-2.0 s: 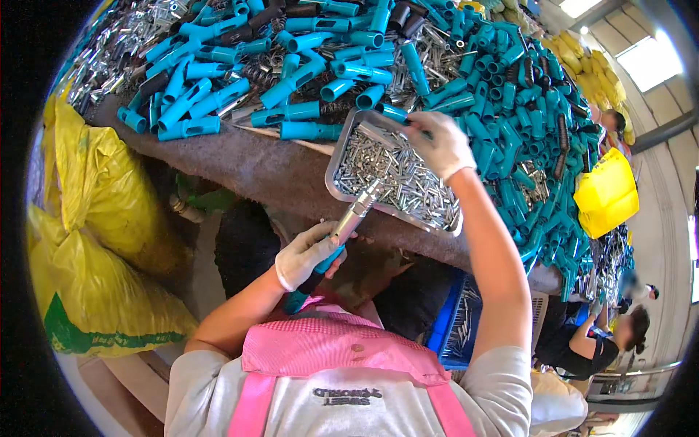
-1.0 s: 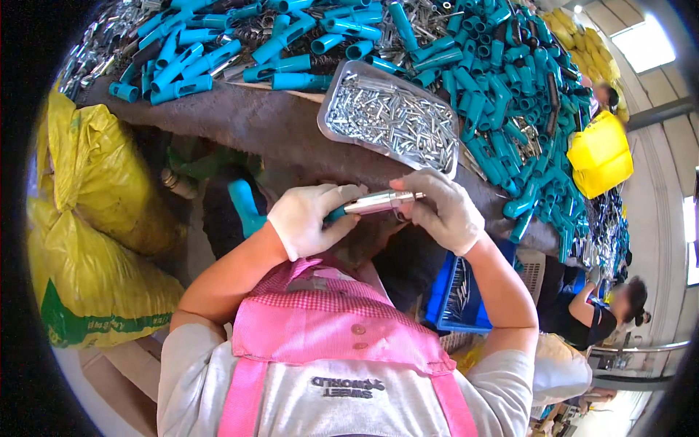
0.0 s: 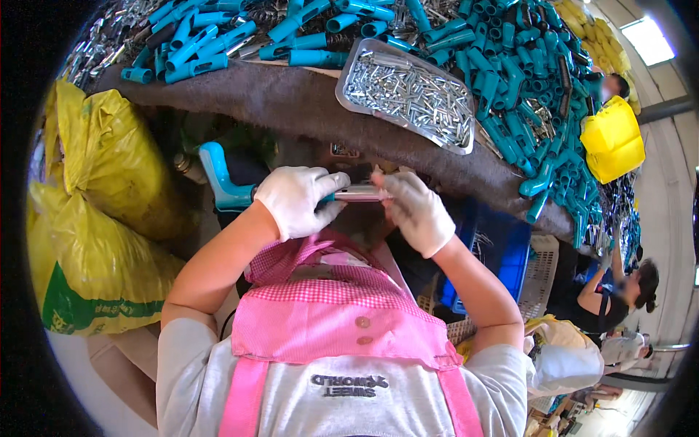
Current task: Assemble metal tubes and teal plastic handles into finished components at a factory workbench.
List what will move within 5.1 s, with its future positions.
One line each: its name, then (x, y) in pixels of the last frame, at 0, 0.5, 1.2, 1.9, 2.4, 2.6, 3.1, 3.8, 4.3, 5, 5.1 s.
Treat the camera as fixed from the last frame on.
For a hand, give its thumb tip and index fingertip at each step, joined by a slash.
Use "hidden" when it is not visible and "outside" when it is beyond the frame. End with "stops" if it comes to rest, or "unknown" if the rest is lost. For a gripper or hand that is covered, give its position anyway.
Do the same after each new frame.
metal tube with teal sleeve: (356, 194) (357, 204) (335, 138) hidden hidden hidden hidden hidden hidden hidden hidden
teal and black pistol-grip handle: (221, 182) (222, 178) (310, 234) (356, 259) (321, 221) (340, 222) hidden hidden hidden hidden hidden
left hand: (339, 206)/(344, 184) (336, 214)/(341, 191) (338, 170)/(342, 156) (333, 229)/(337, 233) (326, 197)/(333, 207) (350, 201)/(349, 206) (340, 202)/(334, 207) (330, 203)/(322, 208) stops
right hand: (389, 200)/(380, 173) (388, 198)/(380, 178) (360, 243)/(371, 182) (354, 266)/(360, 242) (331, 222)/(333, 223) (335, 237)/(343, 226) (342, 233)/(343, 236) (333, 231)/(332, 235) (340, 228)/(339, 230) (335, 230)/(336, 232) (333, 231)/(334, 232)

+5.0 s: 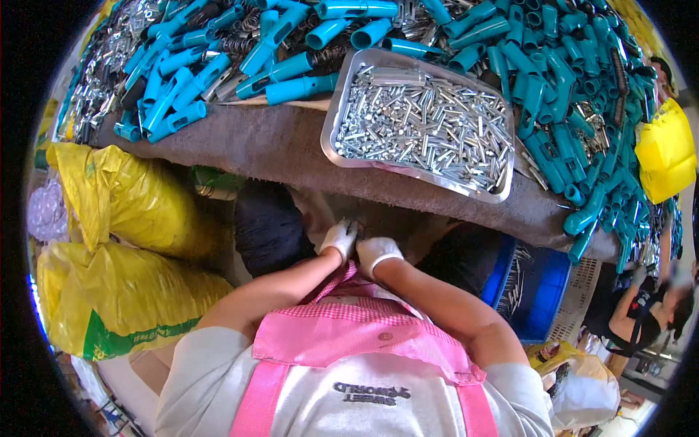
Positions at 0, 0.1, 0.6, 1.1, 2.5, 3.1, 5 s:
right hand: (362, 256)/(364, 257) (359, 257)/(361, 257) (365, 251)/(368, 248) (355, 256)/(357, 257) (365, 257)/(366, 257) (363, 252)/(364, 254) (357, 256)/(362, 231)

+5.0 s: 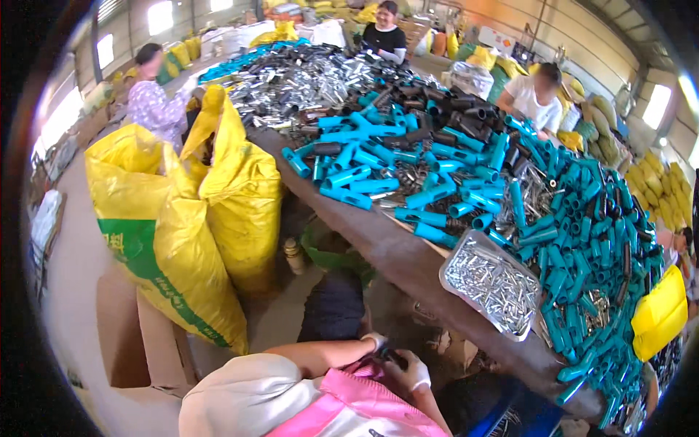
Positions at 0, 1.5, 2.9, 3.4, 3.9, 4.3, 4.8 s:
left hand: (388, 345)/(385, 343) (380, 378)/(383, 373) (360, 371)/(361, 363) stops

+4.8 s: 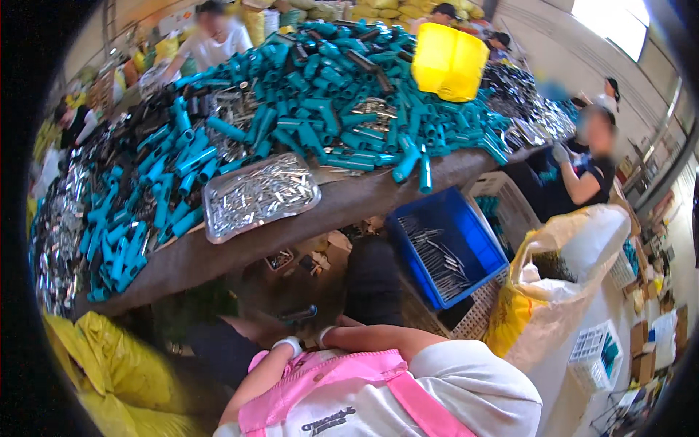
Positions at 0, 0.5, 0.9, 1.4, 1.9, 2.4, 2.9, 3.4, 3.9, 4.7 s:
teal and black pistol-grip handle: (299, 314) (299, 314) (283, 320) (309, 313) hidden hidden hidden hidden hidden (307, 303)
left hand: (303, 349)/(299, 345) (312, 342)/(309, 341) (302, 329)/(301, 329) (293, 287)/(292, 293) (293, 298)/(298, 312) (293, 305)/(295, 316) (290, 306)/(289, 315) (288, 303)/(286, 305) (283, 298)/(282, 297) (304, 320)/(290, 302)

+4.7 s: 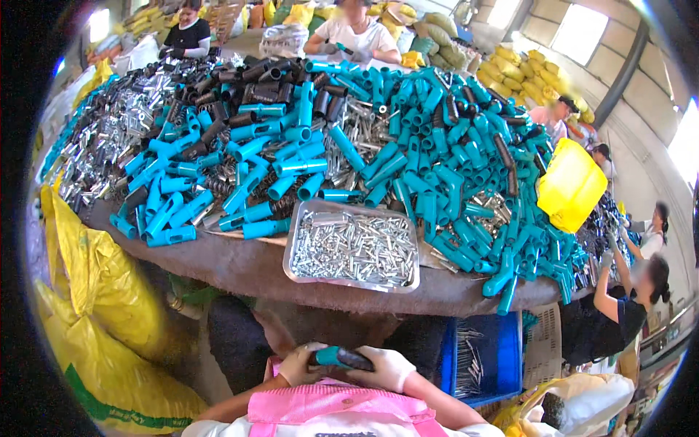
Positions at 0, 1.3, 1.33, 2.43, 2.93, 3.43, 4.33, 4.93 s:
metal tube with teal sleeve: hidden hidden hidden hidden (247, 298) hidden hidden (297, 210)
teal and black pistol-grip handle: (343, 358) (351, 361) (348, 342) (376, 367) (386, 296) (400, 253) (407, 241) (395, 240)
black ribbed grip sleeve: hidden (307, 355) (307, 355) (326, 376) (315, 306) (363, 253) (368, 236) (366, 233)
left hand: (330, 370)/(326, 348) (334, 366)/(331, 353) (331, 366)/(327, 352) (330, 389)/(330, 366) (303, 311)/(308, 290) (355, 286)/(352, 261) (359, 260)/(364, 231) (347, 241)/(364, 216)
right hand: (349, 374)/(355, 354) (375, 385)/(352, 368) (381, 363)/(365, 342) (385, 374)/(351, 362) (364, 315)/(343, 330) (406, 263)/(386, 247) (422, 257)/(415, 238) (391, 252)/(394, 237)

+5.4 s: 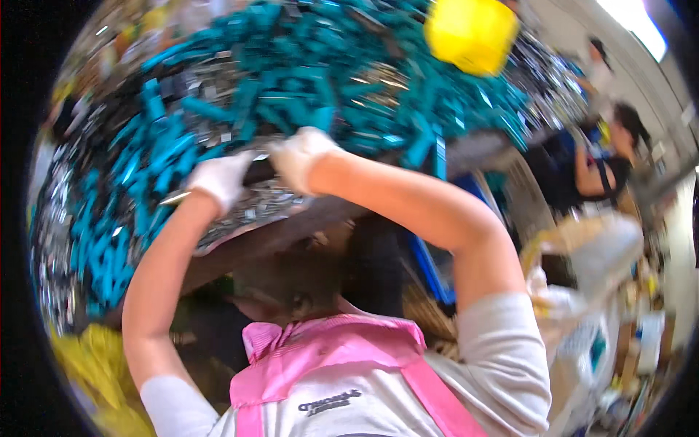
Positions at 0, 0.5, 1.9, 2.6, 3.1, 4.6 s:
metal tube with teal sleeve: (177, 198) hidden (215, 200) (224, 199) (231, 198) (234, 200)
teal and black pistol-grip handle: (319, 122) (310, 98) (296, 115) hidden hidden hidden
black ribbed grip sleeve: (258, 170) (259, 156) (253, 143) hidden hidden hidden
left hand: (239, 188)/(248, 155) (259, 182)/(255, 159) (242, 164)/(244, 170) (247, 155)/(251, 169) (212, 194)/(226, 200) (228, 207)/(234, 220)
right hand: (289, 174)/(287, 162) (280, 158)/(263, 131) (299, 134)/(297, 114) (253, 141)/(255, 136) (251, 138)/(253, 141) (245, 132)/(249, 143)

